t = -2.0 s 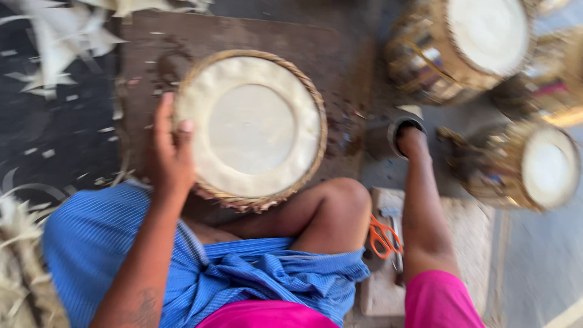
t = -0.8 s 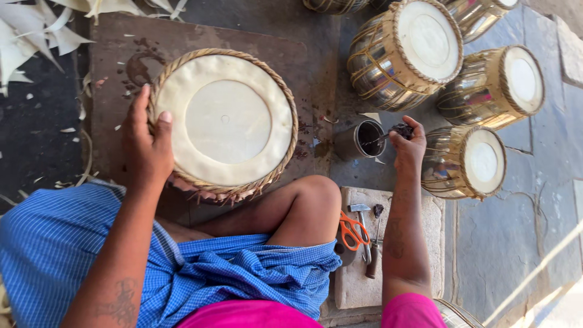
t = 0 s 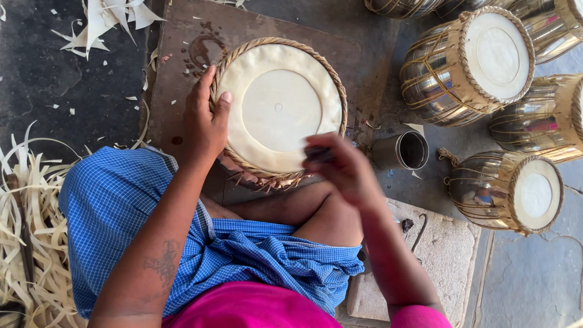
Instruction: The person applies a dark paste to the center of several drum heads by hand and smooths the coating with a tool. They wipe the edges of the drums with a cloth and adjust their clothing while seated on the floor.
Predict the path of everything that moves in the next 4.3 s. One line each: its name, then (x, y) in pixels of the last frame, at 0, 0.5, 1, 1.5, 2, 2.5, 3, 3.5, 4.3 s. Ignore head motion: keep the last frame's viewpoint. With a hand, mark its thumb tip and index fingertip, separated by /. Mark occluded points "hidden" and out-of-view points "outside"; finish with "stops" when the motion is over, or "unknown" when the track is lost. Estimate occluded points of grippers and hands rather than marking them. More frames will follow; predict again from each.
tabla drum with cream head and copper shell: (280, 108) (284, 108) (284, 107) (284, 107) (284, 105) (286, 105) (288, 105) (283, 108) (260, 115)
small dark wet cloth: (318, 154) (302, 171) (262, 170) (256, 178) (247, 158) (243, 157) (287, 169) (322, 166) (414, 150)
left hand: (228, 94)/(210, 67) (233, 95)/(215, 67) (231, 92)/(216, 66) (231, 92)/(217, 67) (229, 89)/(219, 66) (231, 87)/(221, 65) (234, 87)/(224, 63) (227, 86)/(220, 62) (206, 95)/(200, 73)
right hand: (311, 165)/(307, 142) (291, 182)/(282, 165) (255, 175)/(253, 158) (258, 186)/(250, 172) (243, 158)/(248, 153) (238, 158)/(236, 146) (294, 180)/(290, 171) (330, 168)/(323, 160) (404, 148)/(413, 138)

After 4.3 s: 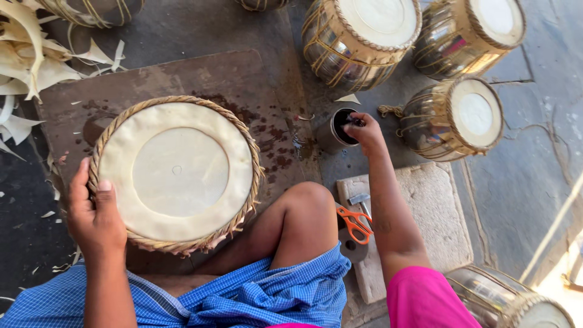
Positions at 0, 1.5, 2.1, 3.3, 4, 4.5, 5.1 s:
tabla drum with cream head and copper shell: (178, 170) (189, 158) (191, 157) (190, 160) stops
small dark wet cloth: (353, 121) (229, 212) (222, 218) (250, 188) (250, 126) (256, 141) (174, 91)
left hand: (106, 182)/(89, 162) (118, 168)/(97, 147) (122, 165)/(100, 146) (119, 171)/(98, 152) (118, 173)/(95, 154) (120, 176)/(98, 155) (122, 169)/(99, 151)
right hand: (343, 124)/(347, 110) (223, 224)/(213, 210) (224, 223)/(215, 216) (249, 190)/(245, 185) (243, 129)/(245, 123) (253, 148)/(248, 134) (171, 97)/(168, 89)

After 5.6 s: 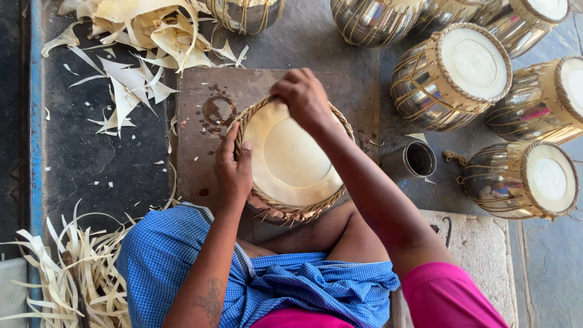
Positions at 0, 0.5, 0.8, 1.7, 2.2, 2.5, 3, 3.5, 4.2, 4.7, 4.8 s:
tabla drum with cream head and copper shell: (294, 149) (295, 150) (296, 150) (288, 149) (290, 149) (292, 148) (291, 151) (278, 161) (285, 156) (298, 139) (302, 139)
small dark wet cloth: (275, 97) (314, 103) (338, 107) (349, 146) (356, 171) (333, 110) (232, 130) (433, 142) (428, 151) (349, 113) (348, 112)
left hand: (249, 142)/(236, 123) (245, 144)/(235, 125) (244, 142)/(236, 124) (235, 142)/(227, 126) (238, 139)/(232, 124) (241, 138)/(235, 121) (241, 131)/(236, 116) (263, 102)/(263, 92) (246, 147)/(222, 128) (263, 127)/(240, 107) (269, 123)/(246, 103)
right hand: (271, 97)/(271, 92) (251, 106)/(252, 102) (335, 104)/(337, 97) (350, 189)/(347, 178) (348, 169)/(351, 163) (330, 112)/(332, 107) (241, 118)/(240, 115) (430, 138)/(425, 133) (424, 152)/(427, 144) (342, 121)/(347, 102) (344, 117)/(345, 103)

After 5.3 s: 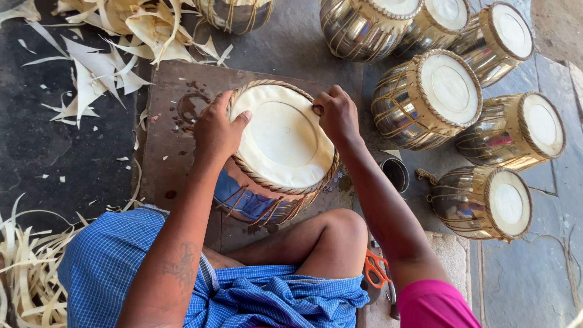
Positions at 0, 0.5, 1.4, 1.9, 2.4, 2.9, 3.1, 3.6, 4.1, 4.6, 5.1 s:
tabla drum with cream head and copper shell: (281, 134) (280, 145) (281, 159) (272, 160) (261, 164) (260, 165) (260, 164) stops
small dark wet cloth: (317, 108) (255, 89) (234, 113) (311, 139) (363, 156) (399, 169) (407, 153) (302, 109) (285, 116) (295, 101) (329, 153)
left hand: (250, 113)/(228, 90) (252, 118)/(230, 91) (260, 137)/(218, 90) (244, 138)/(204, 99) (215, 156)/(184, 134) (213, 158)/(186, 136) (214, 156)/(188, 134) (224, 138)/(196, 110) (223, 127)/(223, 109) (222, 122)/(222, 106) (219, 123)/(219, 109)
right hand: (316, 105)/(316, 104) (250, 90)/(249, 86) (238, 112)/(236, 105) (355, 125)/(354, 118) (379, 171)/(381, 164) (396, 173)/(400, 164) (403, 157)/(407, 146) (299, 118)/(299, 102) (285, 116)/(283, 114) (294, 107)/(291, 96) (327, 154)/(324, 145)

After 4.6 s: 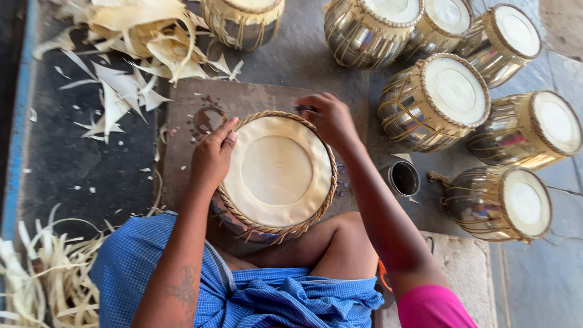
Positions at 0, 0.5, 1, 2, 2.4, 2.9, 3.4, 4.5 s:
small dark wet cloth: (303, 109) (338, 158) (316, 129) (314, 133) (338, 154) (335, 150) hidden (402, 150)
left hand: (236, 132)/(236, 118) (234, 133)/(233, 120) (230, 134)/(228, 121) (238, 141)/(234, 127) (241, 135)/(236, 121) (223, 146)/(219, 131) (220, 152)/(214, 138) (222, 161)/(205, 144)
right hand: (302, 115)/(299, 105) (337, 159)/(333, 151) (316, 130)/(312, 124) (311, 134)/(313, 129) (334, 159)/(336, 150) (332, 153)/(334, 143) (391, 186)/(390, 171) (400, 157)/(402, 139)

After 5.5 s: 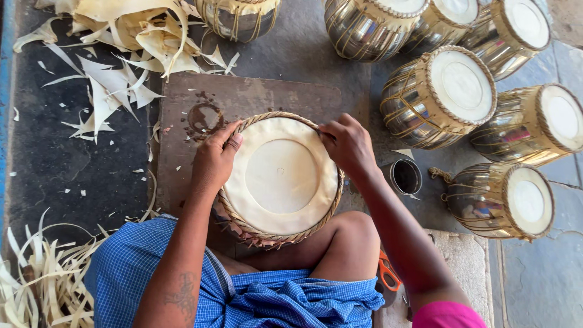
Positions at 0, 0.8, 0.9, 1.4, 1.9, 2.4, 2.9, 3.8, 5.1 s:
small dark wet cloth: (325, 134) (306, 120) (309, 121) (350, 172) (324, 141) hidden hidden (354, 137) (353, 184)
left hand: (241, 133)/(239, 121) (247, 134)/(246, 118) (247, 134)/(247, 119) (248, 135)/(247, 122) (241, 136)/(239, 122) (228, 156)/(217, 140) (229, 149)/(222, 132) (233, 144)/(215, 122) (234, 146)/(227, 130)
right hand: (322, 137)/(322, 129) (303, 122)/(297, 112) (308, 124)/(303, 115) (349, 174)/(347, 161) (322, 142)/(321, 137) (390, 168)/(387, 156) (388, 178)/(388, 167) (352, 145)/(348, 131) (355, 190)/(355, 178)

